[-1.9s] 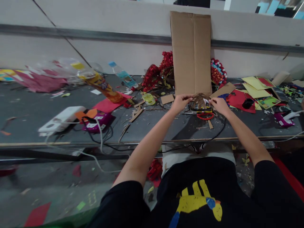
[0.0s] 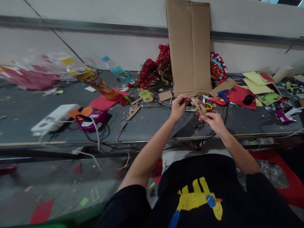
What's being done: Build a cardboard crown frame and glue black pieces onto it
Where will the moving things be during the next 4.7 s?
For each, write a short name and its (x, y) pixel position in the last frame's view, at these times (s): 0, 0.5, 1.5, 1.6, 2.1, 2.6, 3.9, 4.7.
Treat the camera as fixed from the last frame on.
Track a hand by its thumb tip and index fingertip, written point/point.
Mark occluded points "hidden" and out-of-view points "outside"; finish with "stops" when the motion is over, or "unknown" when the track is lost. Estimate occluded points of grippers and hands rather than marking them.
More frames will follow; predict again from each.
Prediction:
left hand: (189, 99)/(191, 99) (196, 110)/(197, 109) (201, 119)/(201, 120) (201, 120)/(202, 120) (201, 119)/(202, 120) (201, 117)/(201, 117) (201, 108)/(201, 109) (199, 108)/(201, 108)
right hand: (200, 116)/(199, 119) (204, 113)/(201, 115) (203, 116)/(203, 120) (203, 116)/(203, 121) (204, 117)/(204, 121) (202, 116)/(203, 119) (200, 109)/(198, 112) (199, 111)/(198, 112)

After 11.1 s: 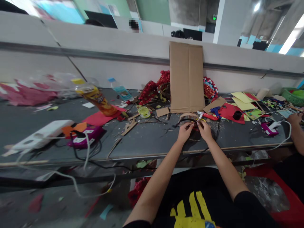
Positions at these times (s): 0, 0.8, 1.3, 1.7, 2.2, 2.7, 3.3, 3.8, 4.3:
cardboard strip crown frame: (190, 119) (196, 120) (197, 122) (196, 121) (197, 122) (197, 123) (194, 122) (193, 121) (196, 124)
left hand: (194, 126)/(195, 125) (189, 122)/(187, 119) (183, 124)/(185, 119) (188, 124)/(187, 115) (190, 124)/(186, 114) (189, 123)/(183, 114) (186, 122)/(182, 115) unknown
right hand: (198, 125)/(196, 123) (207, 122)/(206, 117) (210, 122)/(209, 116) (206, 123)/(205, 116) (205, 123)/(205, 116) (207, 122)/(206, 116) (203, 124)/(206, 116) (201, 124)/(201, 117) (205, 121)/(205, 118)

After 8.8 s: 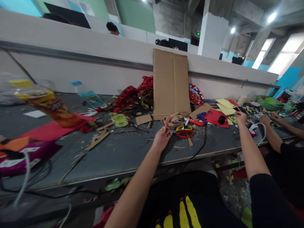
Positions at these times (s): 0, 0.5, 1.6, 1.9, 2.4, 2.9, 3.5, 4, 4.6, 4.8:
cardboard strip crown frame: (176, 121) (175, 124) (176, 123) (176, 122) (174, 121) (172, 120) (170, 119) stops
thin black strip: hidden hidden hidden (230, 110) (215, 113) (195, 117) (186, 119) stops
right hand: (234, 112)/(235, 113) (235, 111)/(234, 108) (236, 109)/(236, 108) (237, 106)/(238, 105) (239, 102)/(240, 103) (209, 124)/(211, 127) (201, 126)/(203, 130) stops

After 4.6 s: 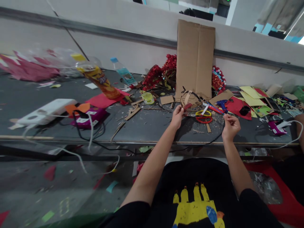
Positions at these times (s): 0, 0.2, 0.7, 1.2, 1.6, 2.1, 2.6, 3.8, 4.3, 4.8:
cardboard strip crown frame: (190, 101) (191, 101) (191, 102) (190, 101) (190, 100) (191, 101) (190, 101) (191, 102) (196, 104) (196, 105)
thin black strip: (209, 105) (209, 105) (209, 105) (209, 105) (210, 105) (209, 105) (209, 106) (216, 108) (218, 98) (213, 101)
left hand: (185, 107)/(184, 108) (186, 107)/(184, 109) (186, 107)/(185, 108) (185, 107)/(184, 108) (185, 107)/(184, 108) (186, 108)/(184, 108) (185, 108)/(184, 108) (186, 108)/(185, 108) (191, 111)/(189, 112) (190, 112)/(190, 113)
right hand: (225, 115)/(227, 121) (224, 114)/(226, 119) (224, 115)/(226, 120) (223, 116)/(225, 121) (226, 116)/(227, 121) (224, 115)/(225, 120) (223, 116)/(225, 120) (232, 109)/(235, 113) (234, 101)/(235, 107) (228, 106)/(230, 110)

